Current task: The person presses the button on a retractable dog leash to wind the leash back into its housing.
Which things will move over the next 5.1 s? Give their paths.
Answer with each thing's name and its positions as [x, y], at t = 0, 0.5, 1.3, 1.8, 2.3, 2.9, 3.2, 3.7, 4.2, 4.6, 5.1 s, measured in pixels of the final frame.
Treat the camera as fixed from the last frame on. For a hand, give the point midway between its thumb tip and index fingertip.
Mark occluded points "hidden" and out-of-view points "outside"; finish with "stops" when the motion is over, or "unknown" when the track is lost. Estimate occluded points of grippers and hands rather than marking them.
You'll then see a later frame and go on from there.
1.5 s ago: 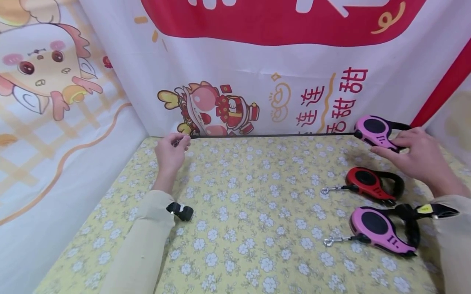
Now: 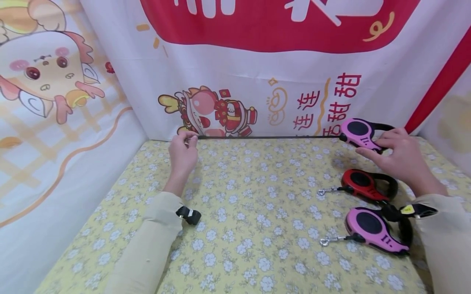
pink retractable dog leash: [364, 135] [361, 135] [358, 137] [357, 136] [355, 137] [353, 138] [352, 137] stops
left hand: [193, 136] [196, 136] [200, 137] [201, 137] [202, 138] [205, 138] [206, 139] [208, 139] [210, 140] stops
right hand: [358, 148] [357, 149] [353, 149] [351, 150] [350, 150] [349, 150] stops

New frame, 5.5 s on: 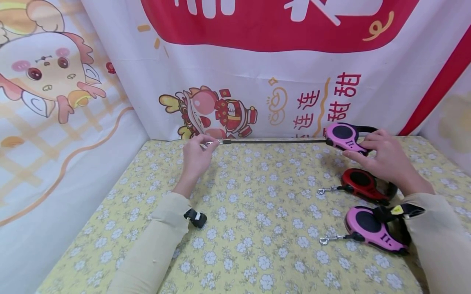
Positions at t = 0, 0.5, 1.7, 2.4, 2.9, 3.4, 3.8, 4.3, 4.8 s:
left hand: [214, 141] [215, 142] [217, 142] [219, 143] [221, 145] [223, 146] [225, 147] [228, 149] [231, 150]

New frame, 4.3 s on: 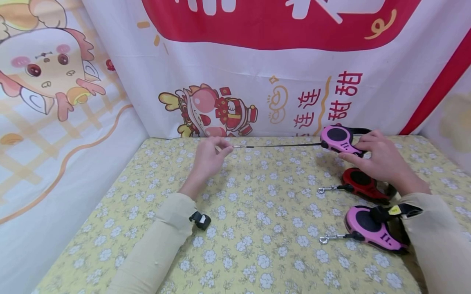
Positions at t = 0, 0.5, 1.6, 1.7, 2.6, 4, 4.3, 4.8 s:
pink retractable dog leash: [343, 140] [341, 140] [340, 140] [340, 140] [337, 141] [335, 142] [334, 143] [331, 143]
right hand: [340, 155] [339, 154] [338, 155] [338, 155] [336, 155] [333, 157] [332, 158] [329, 159]

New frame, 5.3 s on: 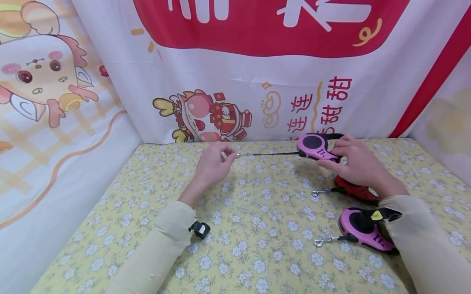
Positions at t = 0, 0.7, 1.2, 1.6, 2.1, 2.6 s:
pink retractable dog leash: [319, 148] [312, 148] [307, 150] [304, 150] [313, 147] [327, 147]
left hand: [233, 154] [244, 157] [253, 161] [256, 161] [263, 157] [278, 161]
right hand: [318, 162] [313, 165] [308, 166] [306, 166] [314, 162] [327, 162]

